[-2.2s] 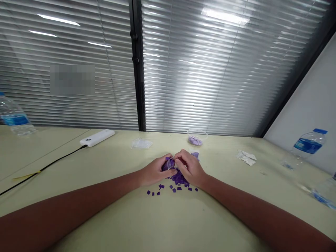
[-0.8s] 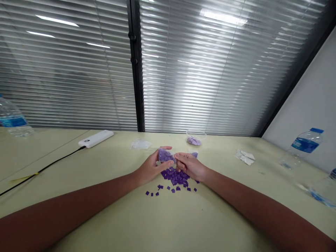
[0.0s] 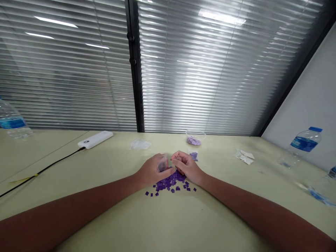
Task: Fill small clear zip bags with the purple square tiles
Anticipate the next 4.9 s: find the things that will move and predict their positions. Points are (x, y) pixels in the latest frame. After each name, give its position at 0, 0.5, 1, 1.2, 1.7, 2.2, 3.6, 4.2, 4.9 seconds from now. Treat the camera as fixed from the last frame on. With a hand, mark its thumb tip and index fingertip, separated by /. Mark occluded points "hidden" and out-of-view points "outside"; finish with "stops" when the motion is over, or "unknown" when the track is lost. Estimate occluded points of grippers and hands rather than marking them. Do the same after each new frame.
small clear zip bag: (166, 162) (168, 163) (167, 163) (171, 160) (176, 163) (173, 170) (165, 156) (165, 169) (166, 169)
handful of purple square tiles: (168, 181) (168, 181) (168, 181) (168, 181) (168, 173) (165, 173) (174, 158) (170, 166) (170, 167)
left hand: (175, 168)/(166, 170) (176, 172)/(174, 165) (176, 173)/(179, 162) (174, 170)/(174, 165) (172, 172)/(175, 169) (171, 174)/(179, 160) (171, 161)/(167, 162) (176, 176)/(175, 168) (177, 176)/(174, 169)
right hand: (172, 160)/(172, 163) (173, 159)/(172, 164) (176, 159)/(174, 165) (181, 153)/(178, 158) (175, 158)/(181, 167) (170, 168)/(177, 176) (174, 160)/(175, 162) (170, 167)/(169, 167) (171, 167)/(168, 168)

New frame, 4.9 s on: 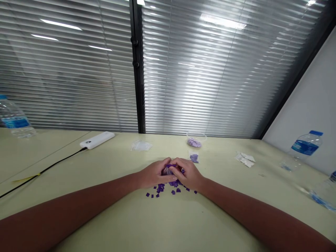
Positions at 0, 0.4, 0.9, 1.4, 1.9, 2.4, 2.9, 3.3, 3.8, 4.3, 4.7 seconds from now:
small clear zip bag: (167, 170) (168, 170) (168, 168) (168, 165) (168, 166) (168, 165) (169, 168) (171, 172) (172, 176) (170, 179) (171, 183)
handful of purple square tiles: (171, 168) (171, 170) (171, 172) (170, 175) (171, 175) (169, 175) (170, 177) (172, 177) (174, 179) (171, 183) (173, 187)
left hand: (178, 177)/(175, 171) (179, 177)/(176, 172) (178, 171)/(173, 171) (176, 165)/(170, 169) (176, 166)/(169, 169) (175, 163)/(170, 168) (175, 168)/(170, 171) (173, 161)/(173, 168) (173, 164)/(170, 170) (173, 167)/(173, 172) (173, 172)/(174, 174)
right hand: (172, 168)/(169, 169) (175, 168)/(171, 170) (176, 166)/(171, 170) (176, 171)/(168, 168) (175, 170)/(168, 167) (173, 171)/(168, 168) (172, 173)/(169, 173) (169, 173)/(174, 174) (173, 163)/(177, 169) (171, 167)/(175, 172) (171, 168)/(176, 174)

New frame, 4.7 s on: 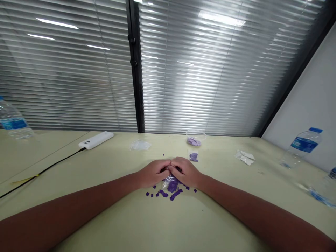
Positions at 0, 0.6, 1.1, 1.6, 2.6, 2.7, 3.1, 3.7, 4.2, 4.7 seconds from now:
small clear zip bag: (171, 182) (171, 182) (171, 182) (171, 182) (171, 172) (171, 173) (171, 177) (170, 175) (169, 170) (168, 169)
handful of purple square tiles: (172, 186) (173, 186) (173, 187) (173, 187) (174, 180) (174, 180) (172, 182) (172, 181) (171, 176) (168, 171)
left hand: (172, 171)/(173, 173) (172, 171)/(174, 174) (170, 172)/(174, 174) (171, 172)/(173, 174) (176, 167)/(174, 170) (176, 168)/(173, 171) (175, 171)/(169, 173) (173, 173)/(169, 174) (176, 171)/(176, 169) (176, 178)/(178, 169)
right hand: (170, 167)/(175, 173) (170, 167)/(174, 174) (170, 167)/(175, 174) (170, 167)/(174, 174) (175, 160)/(176, 167) (173, 164)/(175, 170) (171, 165)/(178, 173) (170, 169)/(173, 173) (170, 162)/(174, 170) (170, 162)/(174, 169)

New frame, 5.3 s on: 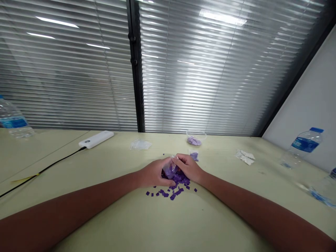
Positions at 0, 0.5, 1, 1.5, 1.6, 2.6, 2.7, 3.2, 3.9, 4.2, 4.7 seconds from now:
left hand: (177, 185)/(179, 166) (178, 180)/(178, 168) stops
right hand: (172, 158)/(175, 167) (174, 158)/(176, 166) (173, 160)/(175, 169) (171, 163)/(175, 172) (171, 163)/(176, 172) (170, 163)/(178, 171) (170, 164)/(177, 172) (170, 166)/(175, 174) (171, 166)/(170, 173) (171, 166)/(173, 174) (171, 167)/(176, 174)

